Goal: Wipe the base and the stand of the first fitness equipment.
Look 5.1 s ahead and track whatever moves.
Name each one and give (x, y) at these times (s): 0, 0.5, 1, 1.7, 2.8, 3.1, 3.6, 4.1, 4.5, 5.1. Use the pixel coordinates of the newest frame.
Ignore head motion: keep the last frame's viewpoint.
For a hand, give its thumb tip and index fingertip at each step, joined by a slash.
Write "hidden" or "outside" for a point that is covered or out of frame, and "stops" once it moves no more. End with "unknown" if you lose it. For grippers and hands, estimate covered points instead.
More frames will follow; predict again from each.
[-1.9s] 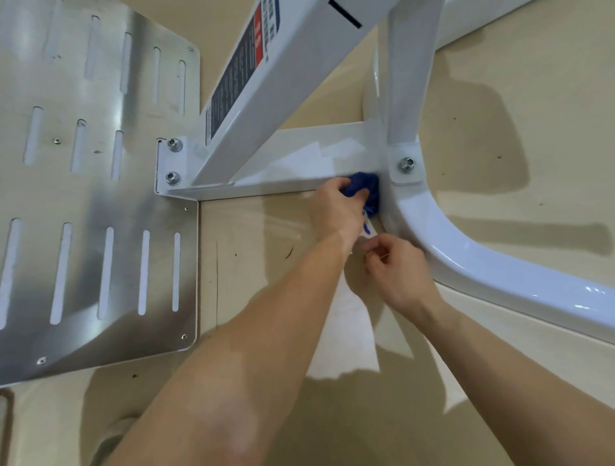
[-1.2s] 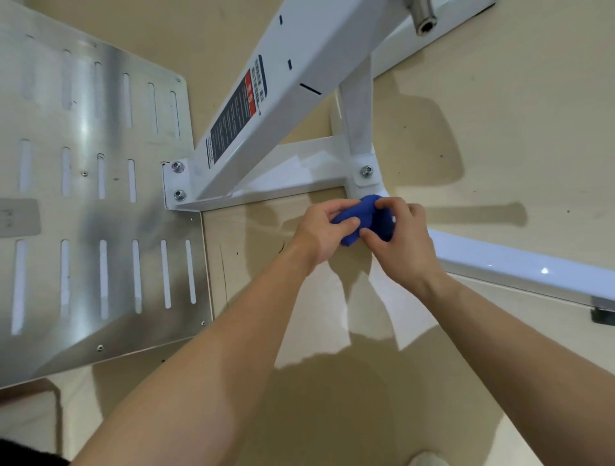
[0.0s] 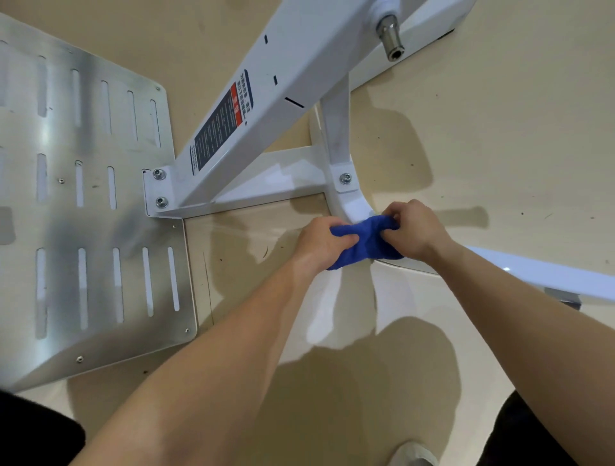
blue cleaning cloth: (366, 241) (384, 258) (352, 217) (372, 230) (362, 219) (354, 210) (385, 231) (400, 239) (453, 258) (414, 247)
left hand: (353, 237)/(351, 235) (361, 239)/(353, 241) (338, 222)/(324, 212) (368, 222)/(344, 226) (350, 214)/(328, 208) (344, 199)/(328, 198) (376, 249)/(374, 216) (389, 235)/(403, 211) (443, 263)/(457, 231) (397, 255)/(410, 222)
right hand: (389, 230)/(382, 225) (396, 222)/(406, 218) (370, 221)/(374, 207) (387, 224)/(399, 239) (375, 227)/(380, 219) (362, 206)/(367, 208) (392, 247)/(408, 226) (404, 256)/(424, 238) (456, 272)/(478, 250) (411, 269)/(430, 244)

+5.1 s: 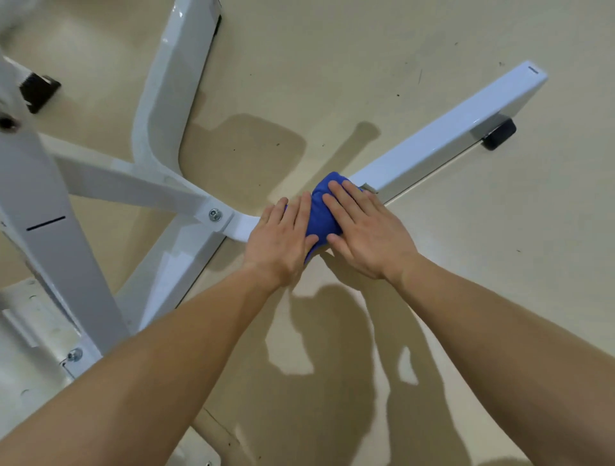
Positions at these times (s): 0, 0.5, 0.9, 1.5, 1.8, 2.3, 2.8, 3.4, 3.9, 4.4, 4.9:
blue cleaning cloth: (320, 213) (344, 206) (292, 229) (348, 201) (393, 171) (482, 113) (508, 99) (442, 134) (521, 91) (459, 134) (357, 195)
left hand: (311, 234)/(299, 196) (342, 217)/(324, 185) (298, 238)/(276, 209) (347, 209)/(324, 187) (392, 182)/(365, 160) (482, 123)/(459, 96) (518, 97)/(508, 65) (427, 149)/(430, 122) (506, 97)/(524, 73) (448, 142)/(463, 120) (339, 218)/(357, 191)
right hand: (332, 235)/(332, 198) (352, 201)/(349, 168) (299, 242)/(299, 203) (352, 207)/(346, 173) (399, 176)/(390, 142) (489, 116)/(481, 82) (514, 98)/(521, 61) (429, 161)/(457, 137) (501, 110)/(532, 97) (436, 158)/(468, 146) (337, 223)/(367, 212)

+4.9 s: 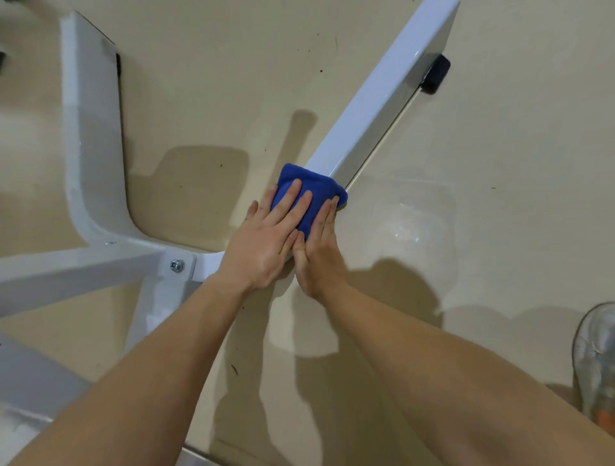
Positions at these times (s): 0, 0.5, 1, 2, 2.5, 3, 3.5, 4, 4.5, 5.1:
blue cleaning cloth: (308, 197) (294, 220) (393, 87) (266, 242) (334, 154) (403, 57) (271, 238) (245, 260) (252, 253) (241, 402)
left hand: (297, 228)/(305, 193) (279, 245)/(292, 206) (375, 103)/(388, 61) (255, 245)/(249, 242) (315, 155)/(310, 164) (387, 56)/(375, 69) (254, 243)/(250, 240) (228, 271)/(216, 252) (245, 274)/(230, 250) outside/(182, 449)
right hand: (299, 232)/(328, 207) (296, 249)/(315, 216) (386, 110)/(411, 80) (264, 234)/(272, 219) (329, 138)/(337, 129) (399, 35)/(403, 33) (262, 221)/(283, 211) (239, 252)/(255, 237) (256, 246)/(265, 233) (241, 364)/(259, 357)

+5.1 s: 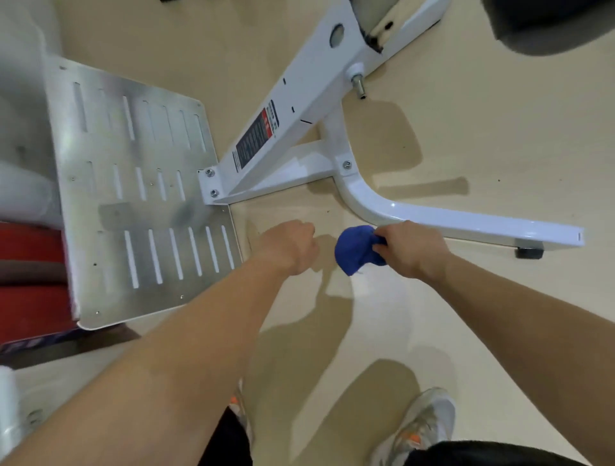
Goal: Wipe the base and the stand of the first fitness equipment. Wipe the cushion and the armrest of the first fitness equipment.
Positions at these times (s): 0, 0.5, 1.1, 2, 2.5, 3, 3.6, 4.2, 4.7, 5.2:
blue cleaning cloth: (358, 249) (395, 256) hidden hidden hidden hidden outside outside outside outside
left hand: (312, 237)/(308, 232) (265, 277)/(270, 280) unknown
right hand: (380, 242)/(382, 247) (461, 245)/(458, 266) unknown

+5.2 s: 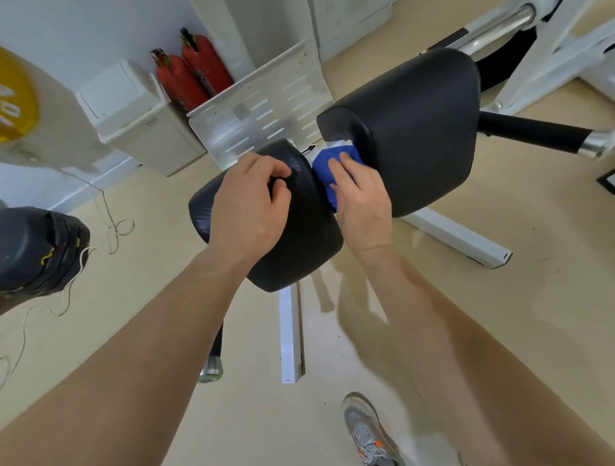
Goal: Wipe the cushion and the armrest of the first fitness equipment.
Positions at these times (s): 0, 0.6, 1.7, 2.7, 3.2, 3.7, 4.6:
blue cleaning cloth: (333, 168) (347, 200) (344, 208) hidden outside outside outside
left hand: (278, 177)/(287, 170) (276, 178)/(286, 173) (282, 198)/(287, 185) outside outside outside outside
right hand: (340, 190)/(340, 163) (351, 222)/(353, 197) (360, 215)/(347, 198) unknown

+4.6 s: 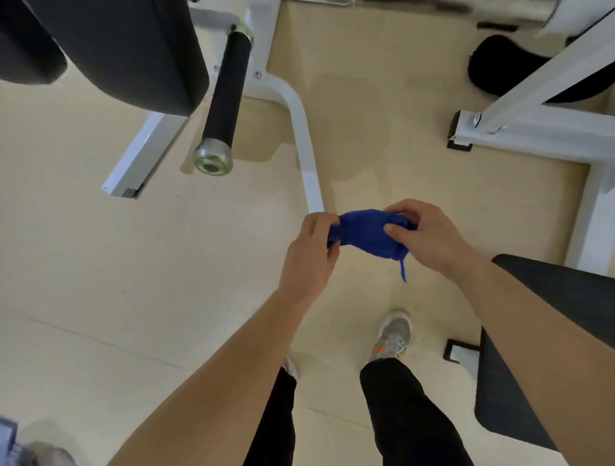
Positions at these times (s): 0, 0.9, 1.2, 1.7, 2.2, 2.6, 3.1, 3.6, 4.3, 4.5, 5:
blue cleaning cloth: (370, 233) (319, 221) (317, 210) (315, 211) (312, 186) (313, 204) (310, 182) (306, 163) (302, 141) (298, 125) (285, 92)
left hand: (334, 244)/(334, 224) (302, 214)/(301, 213) (300, 203)/(291, 196) (311, 208)/(313, 201) (306, 181)/(307, 177) (311, 200)/(300, 188) (305, 177)/(302, 177) (301, 160)/(306, 158) (297, 137)/(301, 139) (292, 119)/(298, 124) (277, 88)/(286, 93)
right hand: (392, 228)/(382, 217) (319, 201)/(324, 208) (325, 194)/(328, 183) (319, 207)/(315, 198) (314, 180)/(311, 174) (320, 201)/(318, 200) (313, 178)/(310, 173) (309, 158)/(306, 153) (305, 136)/(304, 130) (301, 117)/(300, 113) (282, 82)/(282, 91)

